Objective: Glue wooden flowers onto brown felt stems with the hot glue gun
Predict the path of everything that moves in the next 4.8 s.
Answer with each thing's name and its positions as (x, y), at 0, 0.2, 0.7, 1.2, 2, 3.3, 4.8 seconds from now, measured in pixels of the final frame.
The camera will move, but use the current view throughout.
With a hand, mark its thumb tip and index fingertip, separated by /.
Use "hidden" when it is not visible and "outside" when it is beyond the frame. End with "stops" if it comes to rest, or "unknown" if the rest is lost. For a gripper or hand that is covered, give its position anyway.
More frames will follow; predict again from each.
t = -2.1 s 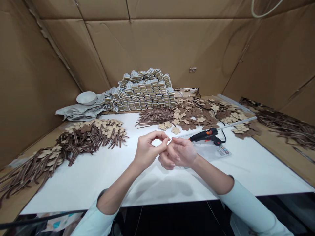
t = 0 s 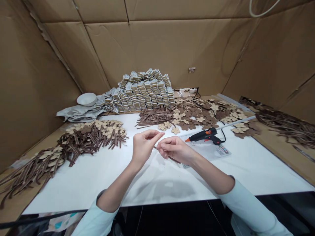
brown felt strip: (166, 155) (166, 155) (160, 151) (161, 151) (162, 150) (169, 156) (162, 143)
tan wooden flower: hidden hidden hidden hidden hidden (168, 151) (161, 141)
left hand: (164, 134)/(162, 137) (163, 132)/(162, 134) (164, 133)/(164, 134) (166, 135)/(164, 135) (162, 137)/(158, 138) (154, 145)/(159, 133) (158, 138)/(160, 138)
right hand: (161, 145)/(157, 149) (159, 148)/(158, 149) (189, 153)/(182, 156) (189, 153)/(182, 158) (191, 147)/(179, 160) (175, 146)/(163, 144) (161, 150)/(164, 140)

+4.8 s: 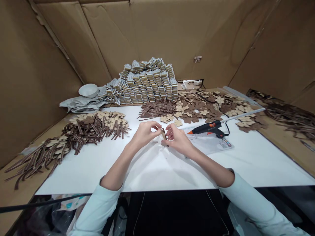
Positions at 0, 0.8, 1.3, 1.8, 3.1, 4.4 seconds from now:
brown felt strip: (164, 134) (150, 121) (167, 126) (166, 128) (166, 133) (169, 140)
tan wooden flower: (163, 132) (164, 149) (165, 143) stops
left hand: (160, 130)/(162, 130) (144, 118)/(145, 117) (161, 123)/(162, 121) (163, 125)/(164, 123) (168, 129)/(165, 129) (170, 132)/(168, 132)
right hand: (163, 141)/(166, 132) (168, 148)/(165, 137) (172, 134)/(167, 127) (165, 130)/(165, 131) (167, 132)/(165, 133) (181, 114)/(180, 131)

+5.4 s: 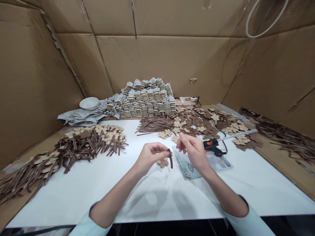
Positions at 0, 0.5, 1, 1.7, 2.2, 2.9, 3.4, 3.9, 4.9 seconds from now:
brown felt strip: (170, 158) (169, 160) (161, 150) (164, 147) (162, 147) (160, 155) (163, 157) (155, 150) (160, 179)
tan wooden flower: (162, 163) (162, 163) (162, 163) (162, 163) (162, 163) (162, 163) (162, 163) (162, 163) (173, 159)
left hand: (171, 153)/(168, 153) (170, 151)/(166, 152) (164, 150)/(165, 149) (162, 151)/(166, 149) (165, 147)/(167, 149) (167, 149)/(168, 148) (169, 151)/(169, 155) (158, 144)/(157, 145) (168, 179)/(169, 180)
right hand: (180, 134)/(178, 149) (177, 135)/(176, 150) (173, 138)/(173, 155) (169, 148)/(167, 149) (169, 148)/(167, 150) (168, 147)/(166, 148) (169, 147)/(167, 149) (164, 159)/(164, 155) (205, 150)/(207, 149)

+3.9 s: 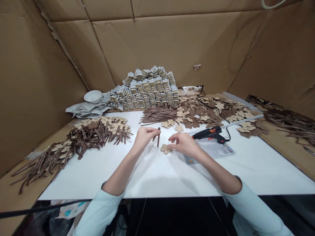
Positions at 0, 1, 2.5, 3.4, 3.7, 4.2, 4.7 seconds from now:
brown felt strip: (158, 138) (164, 164) (161, 164) (179, 161) (184, 168) (158, 150) (153, 151)
tan wooden flower: (166, 149) (176, 144) stops
black and orange hot glue gun: (210, 133) (210, 134) (218, 116) (206, 130) (206, 130) (224, 119) (191, 132)
left hand: (162, 132)/(161, 133) (171, 163)/(172, 165) (163, 167)/(166, 171) (184, 165)/(184, 167) (189, 170)/(190, 175) (165, 146)/(166, 147) (158, 151)/(159, 152)
right hand: (167, 146)/(168, 143) (208, 138)/(210, 137) (214, 123)/(216, 120) (207, 134)/(208, 129) (207, 134)/(208, 128) (221, 123)/(226, 121) (194, 138)/(199, 139)

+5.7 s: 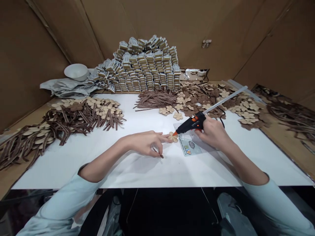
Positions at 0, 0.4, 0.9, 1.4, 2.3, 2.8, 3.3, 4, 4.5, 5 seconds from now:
brown felt strip: (156, 152) (156, 153) (155, 153) (155, 154) (156, 154) (157, 152) (159, 142) (158, 147) (160, 146) (162, 144)
black and orange hot glue gun: (192, 123) (192, 123) (191, 124) (190, 124) (200, 120) (217, 123) (217, 124) stops
left hand: (159, 156)/(162, 160) (161, 158)/(162, 160) (160, 158)/(162, 161) (160, 158)/(163, 162) (160, 158)/(163, 161) (161, 156)/(164, 158) (167, 138)/(165, 140) (168, 140)/(166, 144) (171, 139)/(167, 142) (174, 139)/(166, 143)
right hand: (197, 129)/(198, 126) (197, 128)/(198, 124) (196, 129)/(195, 123) (194, 129)/(195, 122) (204, 123)/(206, 117) (213, 127)/(217, 130) unknown

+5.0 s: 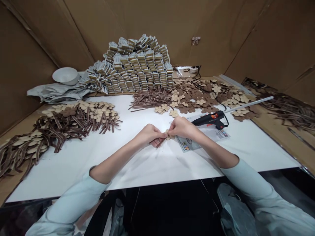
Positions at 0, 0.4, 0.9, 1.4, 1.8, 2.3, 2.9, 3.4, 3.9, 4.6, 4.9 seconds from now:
left hand: (171, 136)/(164, 140) (170, 136)/(162, 141) (162, 130)/(160, 131) (164, 134)/(163, 135) (166, 134)/(162, 129) (166, 132)/(163, 129) (166, 132)/(166, 130) (169, 135)/(166, 131) (166, 134)/(163, 127) (168, 132)/(164, 126) (168, 132)/(165, 125)
right hand: (171, 134)/(171, 136) (170, 134)/(172, 136) (168, 132)/(171, 132) (168, 135)/(164, 128) (166, 131)/(166, 123) (167, 130)/(167, 122) (168, 130)/(167, 123) (170, 131)/(169, 123) (167, 129)/(168, 123) (168, 128)/(167, 119) (167, 132)/(166, 121)

